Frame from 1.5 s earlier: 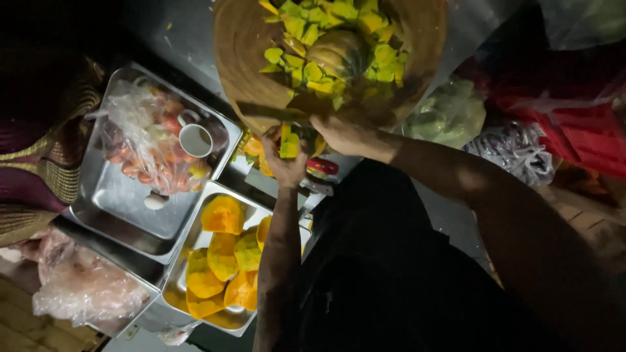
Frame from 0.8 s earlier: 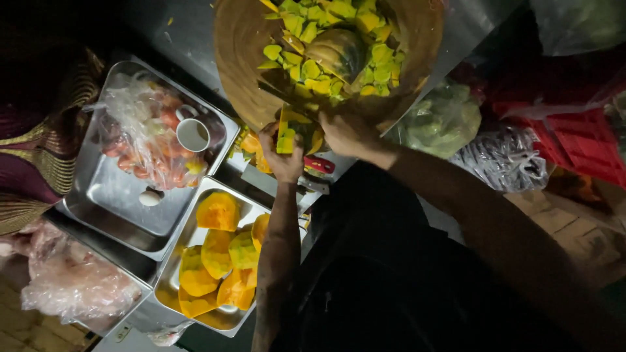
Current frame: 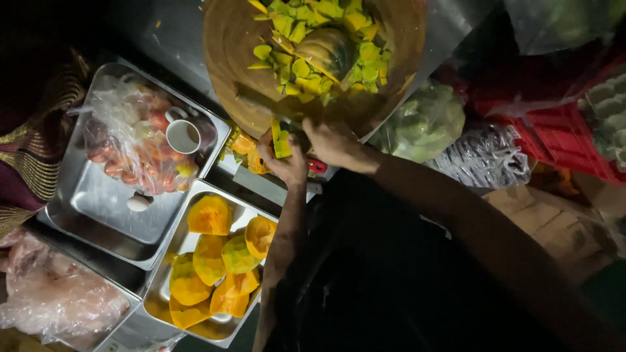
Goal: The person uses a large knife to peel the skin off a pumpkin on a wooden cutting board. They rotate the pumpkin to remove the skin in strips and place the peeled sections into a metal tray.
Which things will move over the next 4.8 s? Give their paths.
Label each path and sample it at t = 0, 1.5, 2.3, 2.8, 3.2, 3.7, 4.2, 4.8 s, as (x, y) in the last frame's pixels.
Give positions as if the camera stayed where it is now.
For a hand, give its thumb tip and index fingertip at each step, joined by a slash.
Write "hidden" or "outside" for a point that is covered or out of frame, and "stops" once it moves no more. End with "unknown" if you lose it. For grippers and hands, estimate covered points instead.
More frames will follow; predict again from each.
large kitchen knife: (272, 110) (322, 103) (327, 119) (304, 135) (263, 118) (271, 100) (296, 136) (301, 131)
large pumpkin section: (287, 138) (261, 130) (264, 120) (289, 135) (284, 143) (286, 140) (290, 135) (292, 137)
left hand: (288, 136)/(272, 130) (247, 96)/(240, 98) (285, 130)/(240, 110) (310, 146)/(268, 133) (306, 148)/(267, 134) (302, 153)/(265, 133) (307, 156)/(268, 118) (306, 153)/(264, 123)
right hand: (307, 122)/(311, 127) (347, 138)/(348, 127) (355, 145)/(353, 133) (350, 160)/(346, 151) (306, 137)/(314, 130) (323, 146)/(320, 131) (333, 164)/(332, 155) (333, 168)/(330, 152)

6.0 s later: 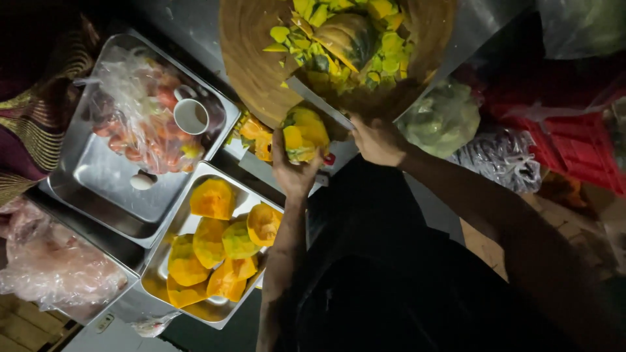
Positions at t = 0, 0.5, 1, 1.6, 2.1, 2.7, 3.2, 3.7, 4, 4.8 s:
large kitchen knife: (321, 104) (302, 98) (325, 87) (291, 96) (287, 118) (320, 134) (322, 104) (323, 109) (334, 122) (315, 90)
left hand: (321, 150)/(278, 131) (323, 151)/(277, 134) (308, 162)/(288, 114) (304, 137)/(271, 123) (306, 137)/(275, 129) (302, 138)/(279, 124) (303, 139)/(280, 124) (302, 140)/(280, 123) (302, 142)/(283, 123) (303, 136)/(279, 117)
right hand: (354, 139)/(355, 124) (328, 138)/(331, 132) (365, 126)/(362, 111) (314, 101)/(329, 112) (323, 132)/(336, 126) (362, 161)/(355, 146) (354, 137)/(348, 118) (351, 148)/(351, 133) (361, 155)/(355, 138) (351, 116)/(347, 99)

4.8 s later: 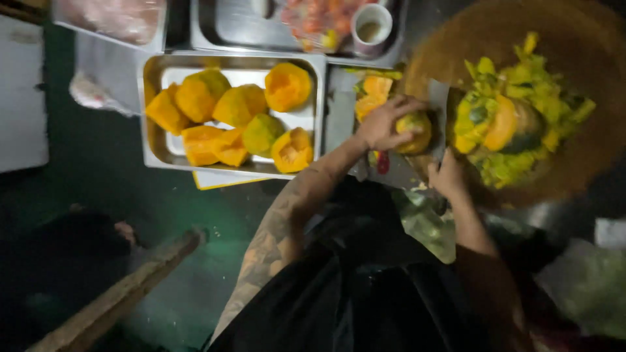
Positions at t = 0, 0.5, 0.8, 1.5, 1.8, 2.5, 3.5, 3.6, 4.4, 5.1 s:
large kitchen knife: (438, 122) (451, 160) (451, 150) (461, 92) (462, 133) (449, 116) (439, 89) (445, 88) (448, 72) (449, 133)
large pumpkin section: (413, 132) (431, 104) (436, 107) (437, 117) (431, 89) (435, 81) (442, 88) (446, 89) (450, 91) (450, 93)
left hand: (421, 136)/(426, 106) (430, 69)/(425, 73) (437, 133)/(446, 82) (436, 143)/(436, 91) (437, 89)/(431, 62) (448, 52)/(438, 35) (431, 74)/(429, 42) (437, 78)/(433, 44) (444, 88)/(445, 47) (452, 77)/(457, 64)
right hand: (435, 165)/(444, 153) (441, 199)/(451, 188) (453, 193)/(457, 175) (450, 139)/(454, 133) (437, 178)/(444, 171) (434, 171)/(444, 163) (419, 139)/(432, 128) (424, 142)/(436, 130) (435, 122)/(440, 113) (431, 170)/(446, 168)

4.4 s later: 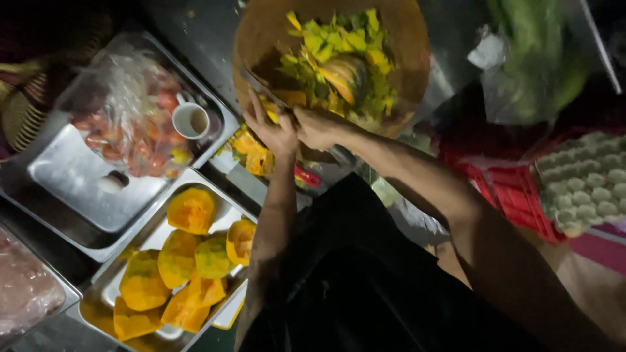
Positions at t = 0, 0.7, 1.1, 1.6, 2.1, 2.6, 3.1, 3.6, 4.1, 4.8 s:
large kitchen knife: (269, 94) (321, 117) (301, 105) (279, 88) (315, 136) (307, 133) (321, 127) (341, 144) (334, 150) (309, 152)
large pumpkin section: (284, 105) (282, 110) (282, 107) (277, 102) (276, 103) (272, 105) (274, 105) (281, 114) (280, 125) (275, 121)
left hand: (279, 107)/(247, 86) (271, 101)/(266, 88) (271, 100)/(270, 83) (274, 97)/(263, 75) (269, 99)/(259, 80) (260, 99)/(255, 83) (264, 100)/(253, 84) (295, 120)/(288, 114) (295, 116)/(254, 91) (284, 104)/(254, 95)
right hand: (300, 130)/(297, 119) (339, 149)/(345, 138) (318, 138)/(325, 128) (298, 127)/(303, 133) (327, 163)/(330, 152) (318, 160)/(321, 156) (342, 154)/(343, 146) (361, 171)/(362, 182) (353, 174)/(360, 186) (325, 176)/(337, 187)

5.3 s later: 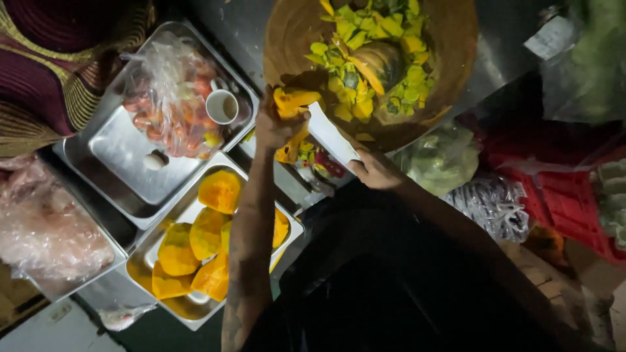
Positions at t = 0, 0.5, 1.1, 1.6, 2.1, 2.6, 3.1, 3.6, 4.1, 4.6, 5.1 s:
large kitchen knife: (333, 135) (362, 131) (359, 117) (367, 119) (389, 128) (365, 126) (350, 114) (349, 117) (334, 104) (319, 81) (331, 114)
large pumpkin section: (294, 106) (305, 107) (321, 91) (326, 96) (338, 100) (309, 104) (315, 84) (310, 119) (307, 117) (304, 115) (302, 118)
small pumpkin offcut: hidden hidden hidden (266, 65) (316, 43) stops
left hand: (312, 111)/(285, 90) (304, 111)/(281, 89) (317, 100)/(312, 104) (276, 63)/(272, 65) (336, 110)/(338, 67) (310, 113)/(292, 81) (332, 99)/(302, 71) (317, 117)/(295, 98) (308, 109)/(298, 102) stops
right hand: (347, 160)/(358, 160) (378, 167)/(393, 167) (377, 153)/(386, 150) (388, 152)/(388, 149) (401, 166)/(411, 171) (380, 164)/(383, 155) (371, 146)/(377, 138) (367, 151)/(371, 140) (351, 141)/(357, 140) (332, 125)/(336, 129) (344, 142)/(350, 151)

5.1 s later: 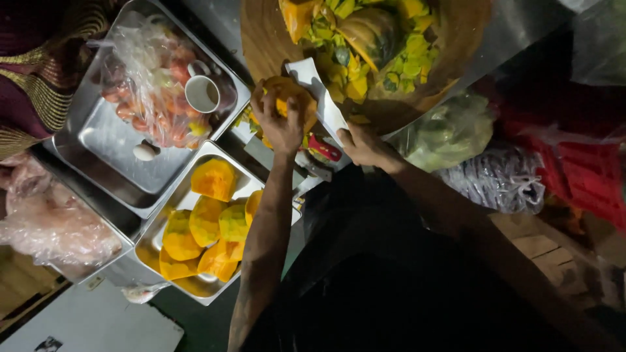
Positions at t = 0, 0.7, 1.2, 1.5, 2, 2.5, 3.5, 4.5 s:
large kitchen knife: (320, 99) (326, 117) (316, 116) (324, 132) (309, 130) (341, 127) (364, 121) (354, 110)
large pumpkin section: (290, 104) (284, 102) (283, 103) (289, 102) (281, 104) (304, 94) (313, 95) (313, 99)
left hand: (289, 97)/(280, 87) (283, 96)/(275, 90) (280, 97)/(272, 92) (291, 98)/(281, 94) (287, 101)/(275, 101) (306, 87)/(304, 86) (303, 78)/(307, 59) (313, 85)/(310, 71)
right hand: (335, 130)/(343, 139) (343, 141)/(346, 147) (330, 130)/(326, 134) (338, 148)/(335, 153) (314, 148)/(318, 146) (347, 155)/(341, 141) (426, 144)/(410, 125) (397, 141)/(387, 128)

